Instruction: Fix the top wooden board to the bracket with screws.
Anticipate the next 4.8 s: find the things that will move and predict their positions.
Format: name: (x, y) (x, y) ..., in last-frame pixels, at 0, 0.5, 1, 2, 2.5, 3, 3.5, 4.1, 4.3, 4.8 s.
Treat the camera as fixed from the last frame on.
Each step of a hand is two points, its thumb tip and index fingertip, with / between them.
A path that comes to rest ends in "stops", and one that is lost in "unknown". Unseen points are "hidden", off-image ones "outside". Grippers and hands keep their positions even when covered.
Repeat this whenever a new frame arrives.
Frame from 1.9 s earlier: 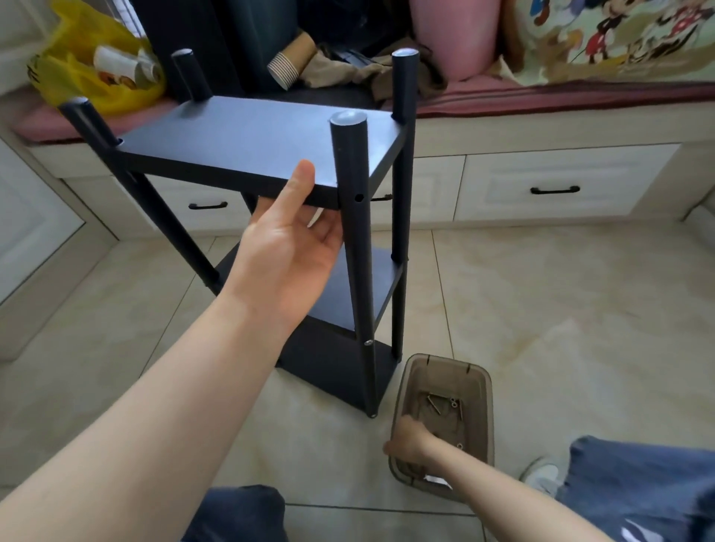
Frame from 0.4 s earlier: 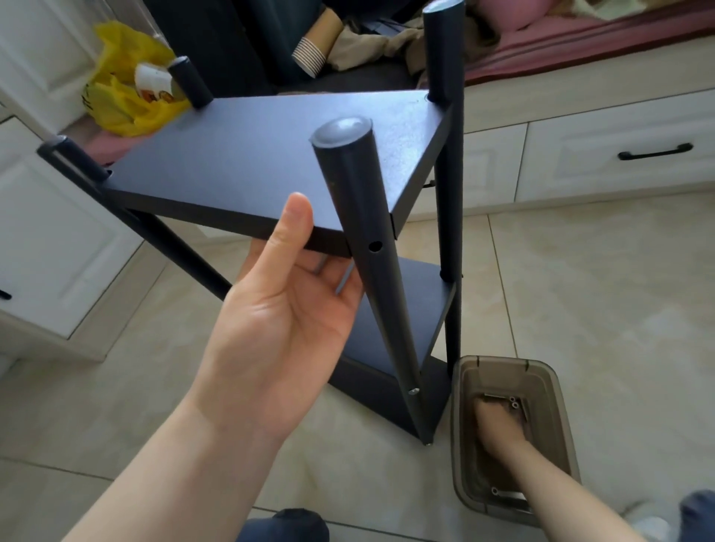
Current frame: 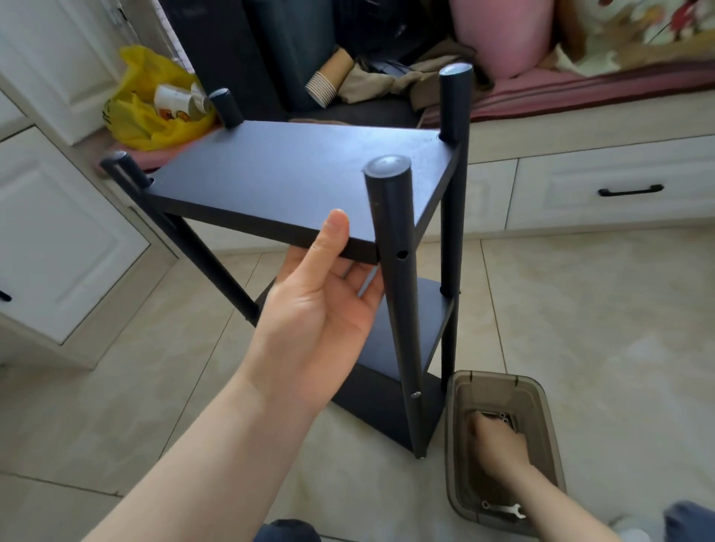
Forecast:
black three-tier shelf rack: (357, 313) (329, 331) stops
silver screw: hidden hidden (397, 330) (404, 269) (401, 268) (401, 264) (396, 263) (400, 264) (401, 262) (404, 257)
left hand: (345, 215)/(362, 206) (341, 210)/(356, 196) (333, 209)/(353, 206) (330, 209)/(352, 208) (335, 211)/(358, 209) stops
right hand: (474, 428)/(466, 429) (456, 405)/(449, 407) (417, 334)/(405, 329) (416, 295)/(418, 287) (401, 286)/(413, 283) (398, 281)/(416, 281) (394, 275)/(410, 284) (405, 260)/(410, 267) (407, 256)/(416, 266) (413, 265)/(422, 265)

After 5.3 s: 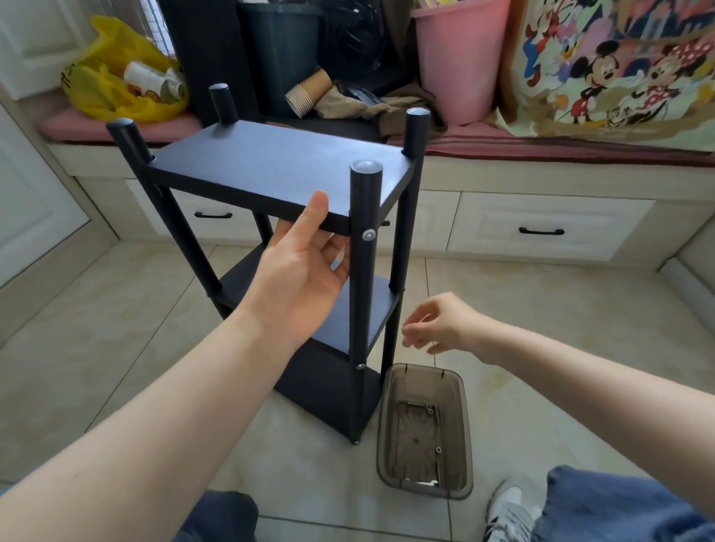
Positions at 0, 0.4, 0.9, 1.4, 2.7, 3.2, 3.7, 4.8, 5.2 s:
black three-tier shelf rack: (307, 293) (322, 298) (341, 293) (340, 291) (317, 301) (300, 300) (296, 298) (315, 295) (315, 296)
left hand: (328, 195)/(334, 197) (327, 201)/(342, 210) (320, 198)/(360, 217) (320, 200)/(357, 215) (329, 198)/(338, 203) (325, 198)/(337, 200) (321, 204)/(332, 202) (327, 211)/(313, 203) (315, 201)/(246, 186)
right hand: (402, 327)/(404, 332) (419, 416)/(415, 414) (430, 439)/(425, 433) (427, 438)/(423, 435) (428, 389)/(425, 398) (412, 254)/(403, 261) (363, 255)/(372, 263) (369, 154)/(363, 164) (367, 148)/(364, 154)

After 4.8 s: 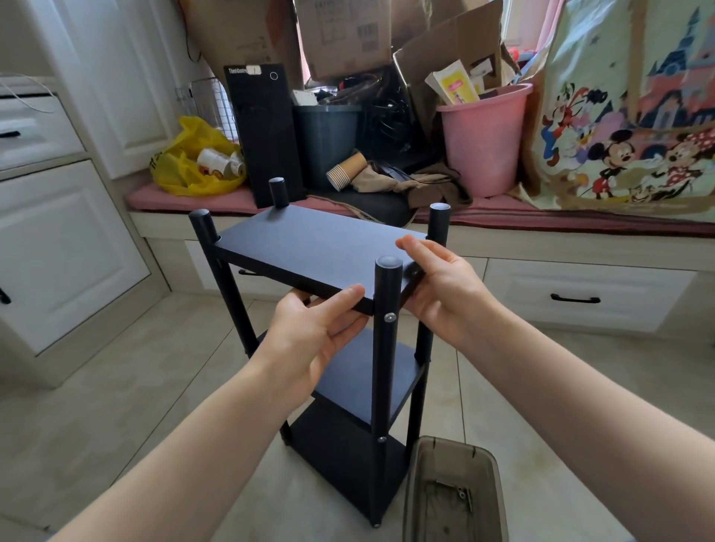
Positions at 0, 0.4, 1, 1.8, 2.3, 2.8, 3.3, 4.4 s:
black three-tier shelf rack: (344, 363) (344, 364) (349, 366) (251, 327) (148, 332) (141, 361) (243, 381) (303, 395)
left hand: (358, 291)/(346, 279) (349, 282)/(292, 266) (416, 313)/(412, 255) (278, 240)/(272, 198) (80, 251)/(90, 216) (9, 305)/(10, 280) (132, 371)/(139, 359) (216, 459)/(203, 419)
right hand: (396, 241)/(391, 248) (394, 236)/(391, 241) (399, 238)/(398, 242) (263, 177)/(259, 187) (102, 196)/(98, 204) (126, 316)/(131, 322) (209, 357)/(213, 359) (262, 410)/(267, 415)

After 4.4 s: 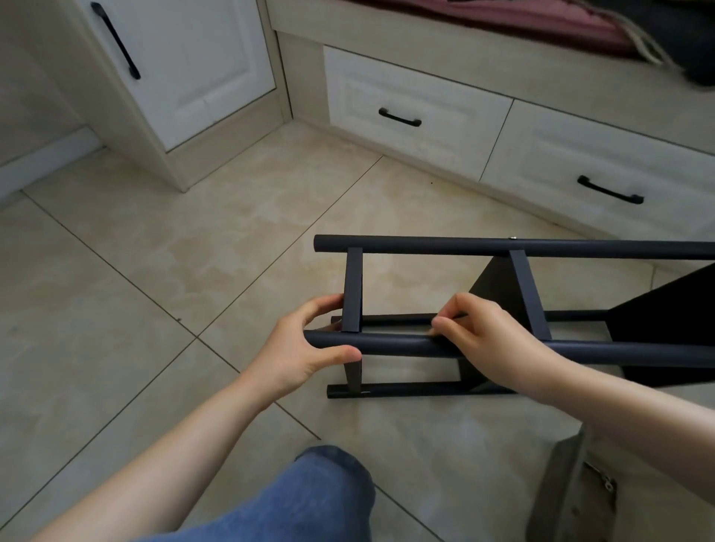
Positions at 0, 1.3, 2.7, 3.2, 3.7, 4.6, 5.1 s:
black three-tier shelf rack: (499, 324) (487, 300) (506, 352) (512, 360) (514, 359) (508, 357) (507, 359)
silver screw: hidden (354, 331) (344, 434) (342, 446) stops
small metal nut: hidden (365, 244) (375, 377) hidden hidden hidden hidden
left hand: (359, 356)/(347, 298) (371, 327)/(371, 277) (365, 425)/(365, 361) (367, 435)/(365, 368) (367, 431)/(366, 358) (368, 431)/(366, 367) (367, 432)/(366, 369)
right hand: (430, 320)/(436, 329) (365, 240)/(372, 241) (374, 375)/(374, 378) (353, 394)/(356, 394) (349, 397)/(343, 404) (347, 393)/(358, 404) (344, 399)/(357, 410)

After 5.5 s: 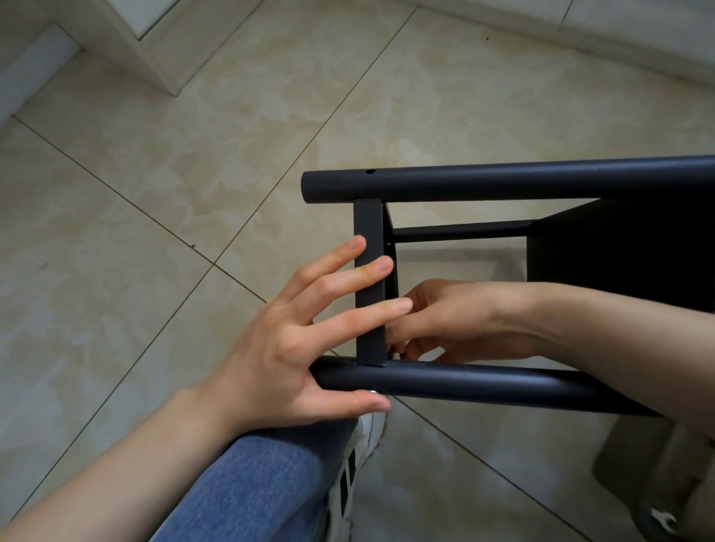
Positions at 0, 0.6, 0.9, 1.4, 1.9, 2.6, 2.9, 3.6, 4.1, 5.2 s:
silver screw: (372, 391) (371, 386) (373, 384) (372, 384) (372, 383) (373, 383) (372, 381) (371, 376) stops
left hand: (399, 380)/(397, 285) (398, 372)/(395, 277) (398, 372)/(397, 280) (397, 371)/(398, 276) (399, 369)/(396, 279) (400, 370)/(397, 278) (399, 369)/(398, 277) (399, 364)/(398, 270) (400, 365)/(399, 272) (399, 359)/(396, 270)
right hand: (370, 340)/(374, 356) (373, 336)/(375, 350) (371, 334)/(376, 347) (369, 334)/(368, 350) (376, 334)/(372, 342) (371, 333)/(373, 349) (374, 336)/(385, 343) (379, 333)/(390, 338) (373, 335)/(387, 342) (366, 322)/(373, 343)

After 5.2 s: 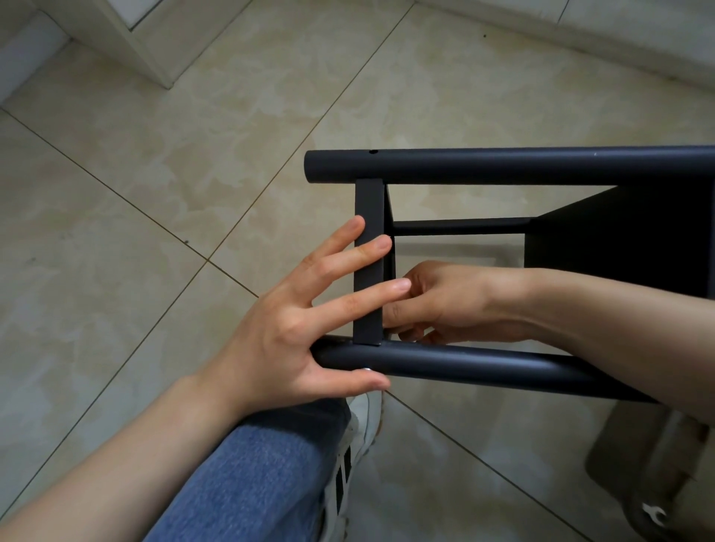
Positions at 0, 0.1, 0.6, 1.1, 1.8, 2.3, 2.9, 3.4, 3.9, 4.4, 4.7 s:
black three-tier shelf rack: (629, 270) (630, 270) (629, 266) (640, 262) (657, 257) (661, 243) (684, 224) outside outside hidden hidden
silver screw: (368, 369) (367, 369) (367, 364) (367, 342) (368, 313) (374, 281) (393, 231) outside hidden hidden hidden
left hand: (397, 355)/(395, 266) (396, 357)/(395, 265) (394, 357)/(385, 247) (389, 355)/(364, 229) (393, 321)/(371, 205) (378, 283)/(357, 266) (377, 203)/(387, 211) outside unknown
right hand: (364, 318)/(370, 340) (364, 317)/(372, 337) (371, 320)/(367, 335) (366, 304)/(376, 333) (403, 285)/(384, 297) (512, 287)/(462, 259) (630, 233)/(535, 202) outside unknown

